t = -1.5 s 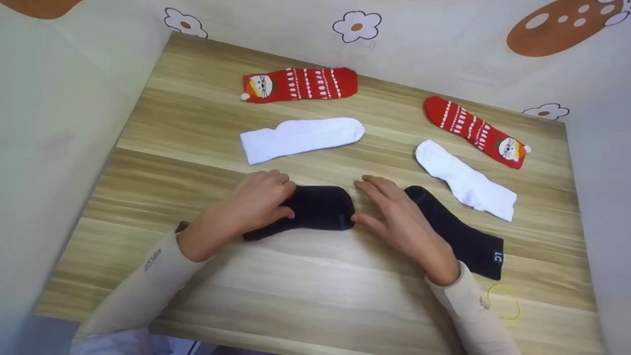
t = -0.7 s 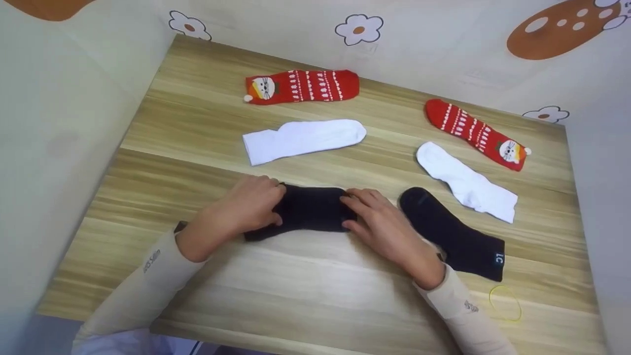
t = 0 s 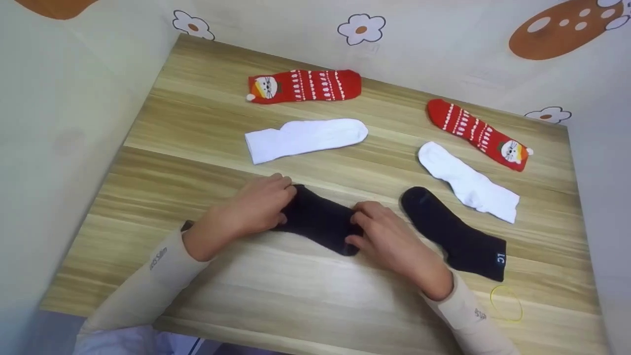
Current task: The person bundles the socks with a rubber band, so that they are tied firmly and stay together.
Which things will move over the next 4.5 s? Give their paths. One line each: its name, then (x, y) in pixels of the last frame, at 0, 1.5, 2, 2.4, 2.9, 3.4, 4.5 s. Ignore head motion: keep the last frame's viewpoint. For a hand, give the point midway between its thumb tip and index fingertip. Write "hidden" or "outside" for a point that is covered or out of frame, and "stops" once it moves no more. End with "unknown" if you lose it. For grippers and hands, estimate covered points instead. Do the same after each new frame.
black sock: (304, 215) (318, 227) (307, 228) (307, 227) (307, 226) (307, 225) (340, 233)
left hand: (281, 211) (309, 221) (303, 222) (302, 226) (304, 224) (296, 215) (297, 215)
right hand: (346, 234) (345, 216) (341, 201) (339, 199) (340, 201) (349, 216) (382, 238)

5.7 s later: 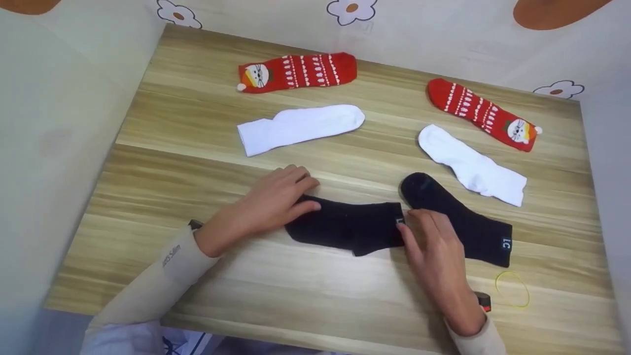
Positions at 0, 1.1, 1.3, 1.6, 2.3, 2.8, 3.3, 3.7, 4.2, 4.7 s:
black sock: (459, 220) (459, 220) (459, 220) (459, 220) (459, 220) (459, 220) (453, 218) (447, 213) (437, 211) (437, 198)
left hand: (315, 199) (362, 193) (368, 192) (377, 192) (386, 185) (388, 183) (388, 184) (391, 181) (389, 179) (384, 168)
right hand: (400, 221) (448, 212) (458, 213) (470, 215) (493, 222) (508, 232) (499, 228) (490, 224) (479, 219) (488, 207)

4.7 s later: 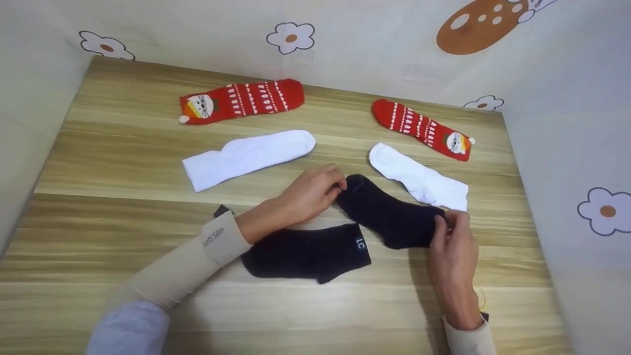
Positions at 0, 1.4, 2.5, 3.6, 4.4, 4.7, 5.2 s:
black sock: (391, 216) (372, 205) (341, 228) (313, 251) stops
left hand: (339, 191) (304, 197) (273, 221) (240, 251) (248, 249) (248, 250) (247, 230)
right hand: (438, 218) (424, 197) (395, 215) (358, 235) (355, 238) (355, 236) (361, 229)

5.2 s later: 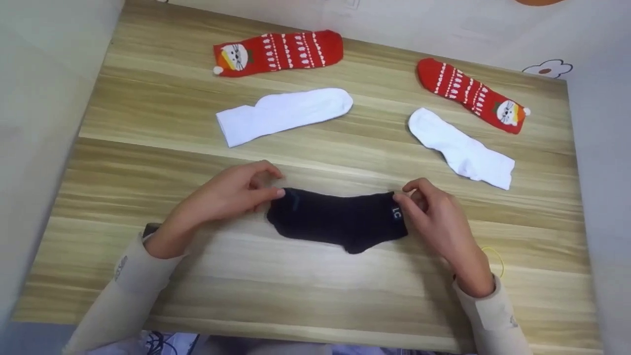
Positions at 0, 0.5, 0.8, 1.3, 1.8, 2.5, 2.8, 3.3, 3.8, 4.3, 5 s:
white sock: (284, 112) (284, 112) (284, 112) (284, 112) (284, 112) (286, 113) (290, 112) (301, 116) (306, 115) (313, 114) (316, 115)
left hand: (279, 189) (269, 166) (263, 159) (254, 152) (244, 140) (228, 131) (237, 134) (255, 148) (272, 149) (289, 157) (297, 147)
right hand: (395, 197) (393, 166) (379, 157) (366, 147) (353, 135) (345, 131) (345, 130) (344, 131) (340, 135) (327, 145) (328, 148)

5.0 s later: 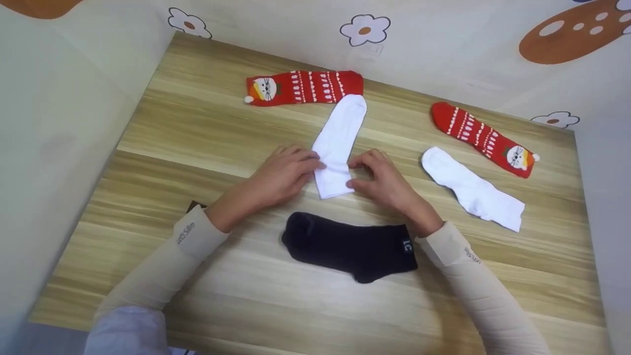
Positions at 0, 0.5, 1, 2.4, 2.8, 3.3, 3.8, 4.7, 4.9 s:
white sock: (335, 146) (334, 154) (332, 163) (328, 173) (328, 173) (334, 170) (349, 173) (361, 197) (365, 202)
left hand: (315, 174) (312, 176) (311, 184) (293, 155) (289, 147) (283, 145) (296, 149) (299, 173) (300, 179)
right hand: (344, 177) (356, 185) (363, 191) (365, 182) (368, 179) (382, 174) (398, 176) (418, 191) (423, 195)

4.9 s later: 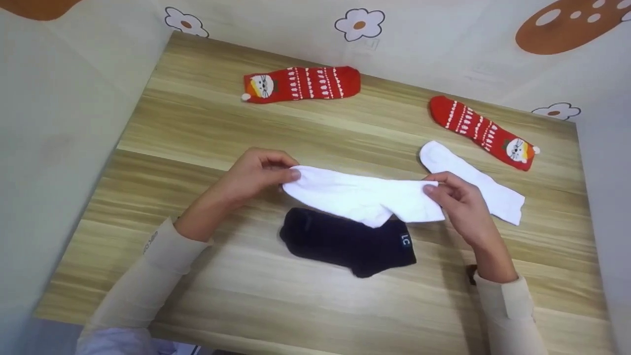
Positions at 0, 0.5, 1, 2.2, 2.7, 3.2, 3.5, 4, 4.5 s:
black sock: (350, 242) (350, 242) (350, 242) (350, 242) (346, 205) stops
white sock: (362, 196) (362, 212) (357, 229) (346, 241) (346, 225) stops
left hand: (297, 175) (294, 188) (292, 207) (291, 222) (291, 207) (310, 183) (326, 166) (346, 160) (364, 156)
right hand: (421, 189) (424, 204) (415, 221) (397, 231) (394, 216) (410, 200) (417, 201) (434, 196) (456, 193)

